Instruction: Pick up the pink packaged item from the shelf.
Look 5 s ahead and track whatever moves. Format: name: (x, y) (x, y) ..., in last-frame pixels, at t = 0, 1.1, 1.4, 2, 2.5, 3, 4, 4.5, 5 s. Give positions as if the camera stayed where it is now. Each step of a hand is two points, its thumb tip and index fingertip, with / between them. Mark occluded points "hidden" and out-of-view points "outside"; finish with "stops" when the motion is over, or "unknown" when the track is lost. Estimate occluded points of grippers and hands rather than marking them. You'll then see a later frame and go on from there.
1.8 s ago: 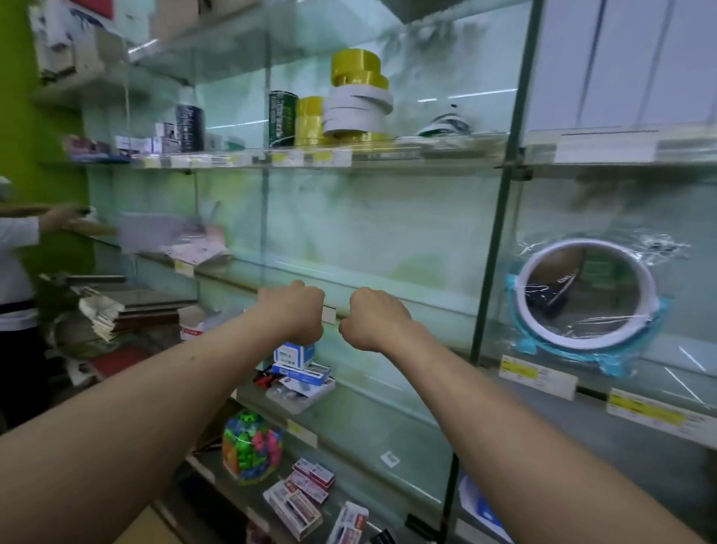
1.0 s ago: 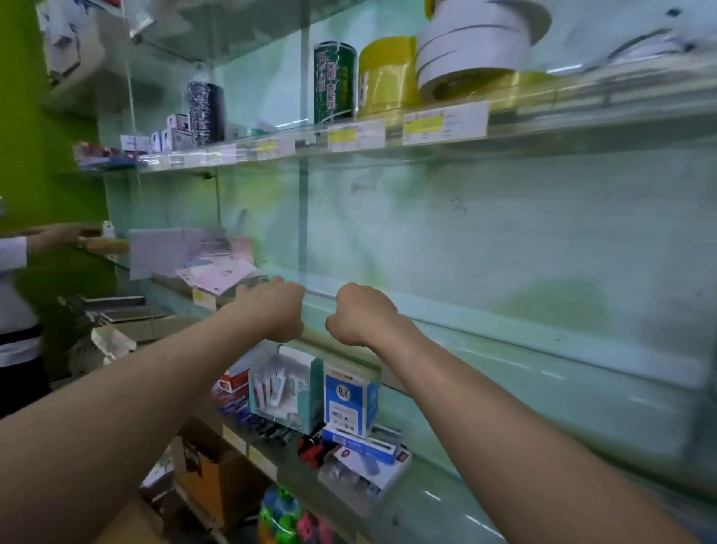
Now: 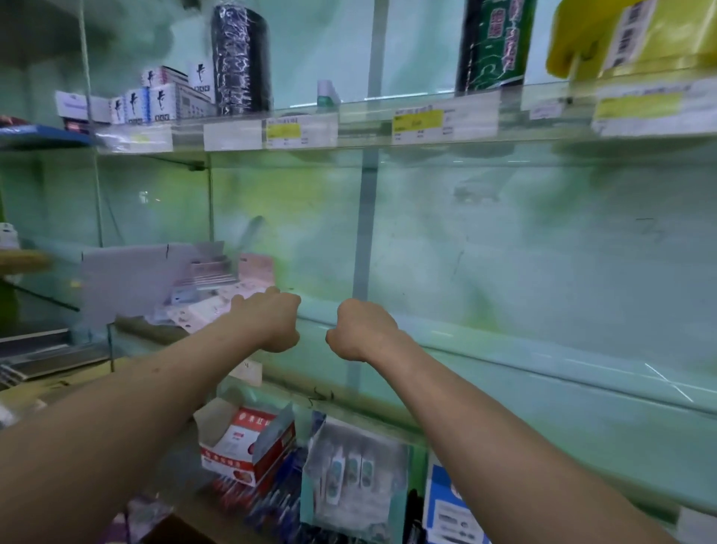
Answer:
pink cartoon packet: (247, 293) (252, 328) (267, 306) (307, 289) (307, 296) (333, 301) hidden hidden hidden
pink cartoon packet: hidden hidden (239, 327) (260, 326) (269, 314) (278, 301) outside hidden hidden
left hand: (291, 329)/(291, 313) (256, 307)/(241, 301) (263, 283)/(253, 284) (297, 321)/(263, 315) (276, 305)/(283, 306) (274, 295)/(282, 302) outside unknown
right hand: (343, 329)/(349, 331) (257, 320)/(265, 321) (275, 305)/(287, 301) (309, 282)/(312, 284) (308, 302)/(310, 304) (339, 307)/(342, 306) unknown

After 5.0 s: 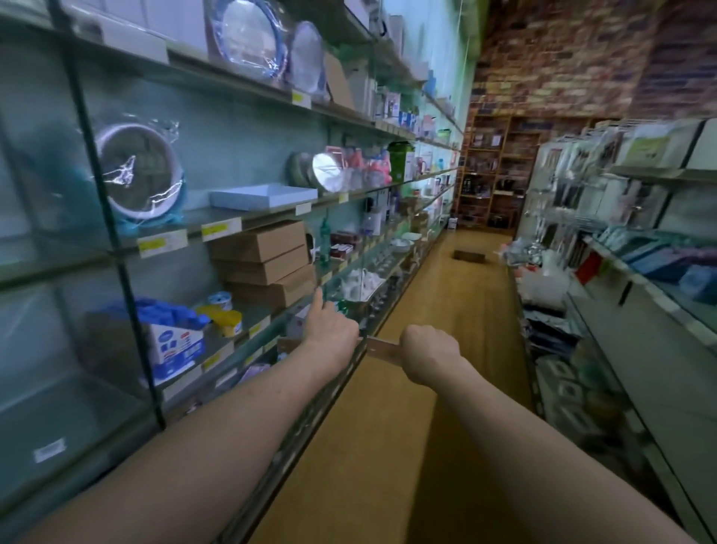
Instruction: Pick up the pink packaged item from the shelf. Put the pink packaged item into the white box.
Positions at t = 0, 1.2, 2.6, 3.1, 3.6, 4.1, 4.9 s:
pink cartoon packet: (387, 350) (448, 245) (329, 167) (303, 164) (276, 167) (270, 171) (262, 192)
pink cartoon packet: hidden hidden (309, 166) (280, 171) (262, 185) (260, 190) (244, 170)
left hand: (337, 335)/(337, 340) (408, 242)/(411, 246) (294, 161)/(297, 165) (268, 161)/(276, 166) (249, 172)/(252, 174) (245, 178)/(249, 176) (240, 170)/(216, 148)
right hand: (409, 355)/(404, 352) (462, 245)/(454, 247) (334, 167)/(325, 168) (298, 167)/(296, 168) (276, 173)/(263, 171) (267, 184)/(255, 165) (255, 199)/(239, 193)

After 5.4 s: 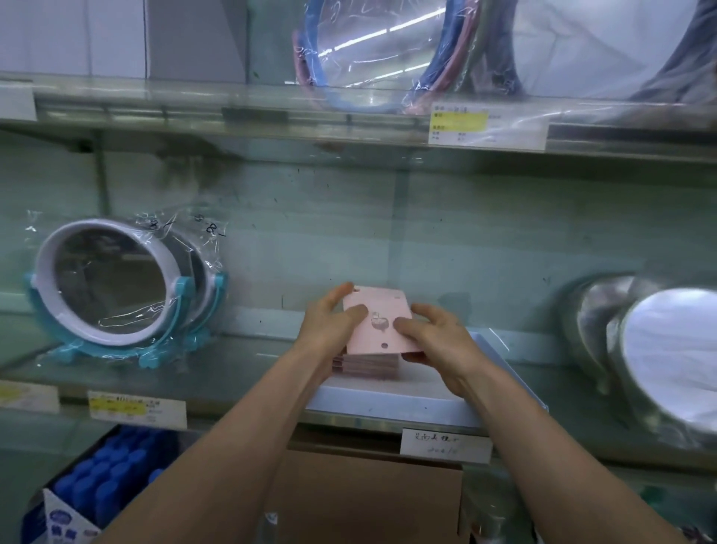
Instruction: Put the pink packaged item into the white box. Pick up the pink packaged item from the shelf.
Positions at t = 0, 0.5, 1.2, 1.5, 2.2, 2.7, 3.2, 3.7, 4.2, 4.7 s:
pink cartoon packet: (379, 320) (390, 316) (370, 326) (369, 342) (375, 345) (376, 338) (356, 339) (356, 339) (356, 339) hidden
left hand: (364, 309)/(347, 283) (359, 307)/(367, 306) (348, 318)/(325, 294) (350, 317)/(342, 308) (347, 345)/(359, 350) (352, 336)/(349, 336) (335, 336)/(330, 326) (176, 366)/(173, 335) outside outside
right hand: (394, 320)/(398, 305) (405, 324)/(397, 306) (403, 329)/(415, 309) (383, 355)/(386, 334) (410, 338)/(386, 332) (396, 358)/(394, 369) (390, 345)/(401, 354) (238, 360)/(237, 357) outside outside

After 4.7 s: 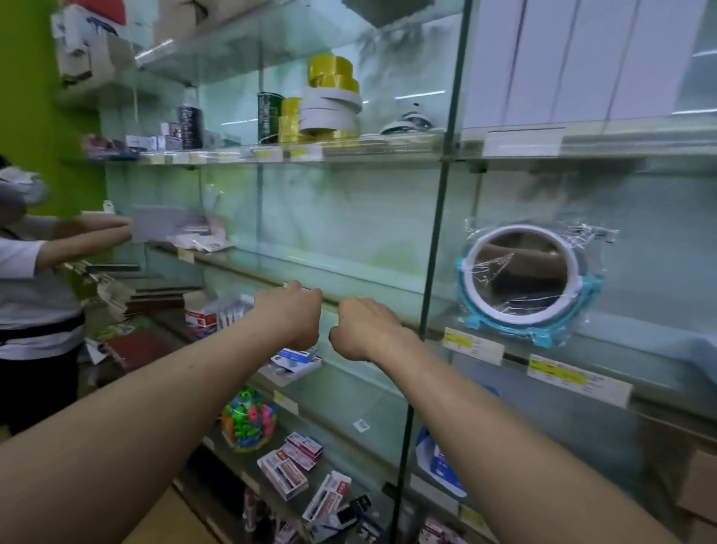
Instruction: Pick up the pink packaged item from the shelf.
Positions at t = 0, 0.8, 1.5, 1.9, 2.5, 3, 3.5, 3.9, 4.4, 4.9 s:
pink cartoon packet: hidden (212, 240) (212, 240) (212, 240) (212, 240) (212, 240) (209, 243) (222, 241) (228, 241) (222, 238)
left hand: (310, 324)/(314, 295) (239, 276)/(243, 259) (219, 258)/(224, 245) (209, 253)/(215, 240) (219, 241)/(222, 229) (215, 241)/(217, 234) (218, 231)/(222, 232) (218, 227)/(221, 228) (218, 244)/(215, 238) (215, 225)/(218, 221)
right hand: (347, 331)/(352, 332) (262, 271)/(268, 270) (227, 250)/(237, 249) (220, 249)/(225, 251) (227, 237)/(231, 236) (215, 243)/(224, 245) (201, 233)/(212, 246) (211, 234)/(218, 238) (226, 236)/(228, 239) (223, 232)/(221, 237)

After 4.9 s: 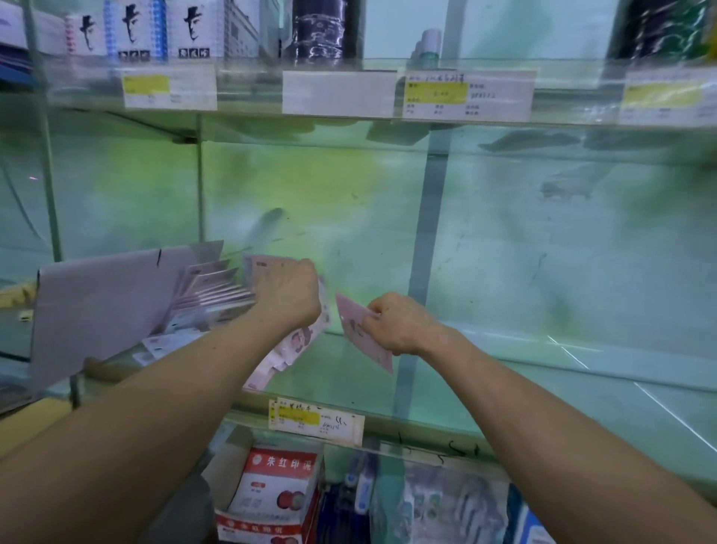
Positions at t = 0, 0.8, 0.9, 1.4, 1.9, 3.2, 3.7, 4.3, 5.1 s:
pink cartoon packet: (364, 332) (550, 352) (607, 366) outside hidden hidden hidden hidden hidden
pink cartoon packet: (304, 322) (473, 340) (516, 349) outside hidden hidden hidden hidden hidden
left hand: (301, 290)/(301, 277) (445, 301)/(458, 304) (485, 308)/(491, 293) outside unknown
right hand: (364, 314)/(379, 333) (572, 332)/(566, 342) (634, 346)/(626, 358) outside unknown

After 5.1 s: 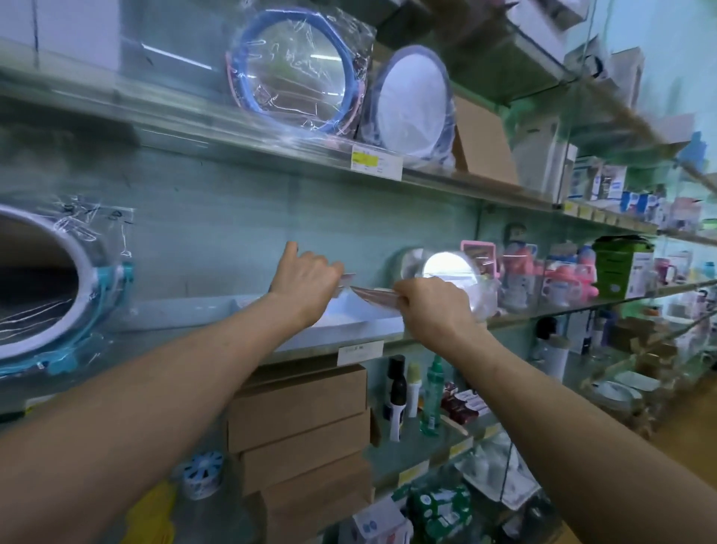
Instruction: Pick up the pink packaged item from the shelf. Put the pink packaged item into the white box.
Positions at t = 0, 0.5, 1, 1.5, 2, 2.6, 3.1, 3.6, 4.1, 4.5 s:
pink cartoon packet: (379, 297) (388, 284) (431, 270) (409, 258) (371, 300) (387, 301) stops
pink cartoon packet: (342, 282) (333, 268) (326, 268) (309, 286) (297, 283) (314, 287) (333, 290) (341, 305) (322, 317) (331, 320)
left hand: (312, 278)/(329, 273) (312, 268)/(331, 248) (328, 273)/(327, 266) (324, 267)/(319, 267) (289, 272)/(283, 225) (303, 266)/(310, 267) (310, 291)/(324, 288) (300, 294)/(305, 296) (289, 307)/(291, 301) (317, 306)/(318, 301)
right hand: (416, 298)/(403, 303) (380, 281)/(370, 281) (365, 264)/(357, 246) (350, 279)/(342, 269) (342, 299)/(336, 304) (342, 291)/(330, 292) (369, 292)/(355, 264) (358, 287)/(356, 298) (341, 315)/(330, 317) (343, 316)/(330, 316)

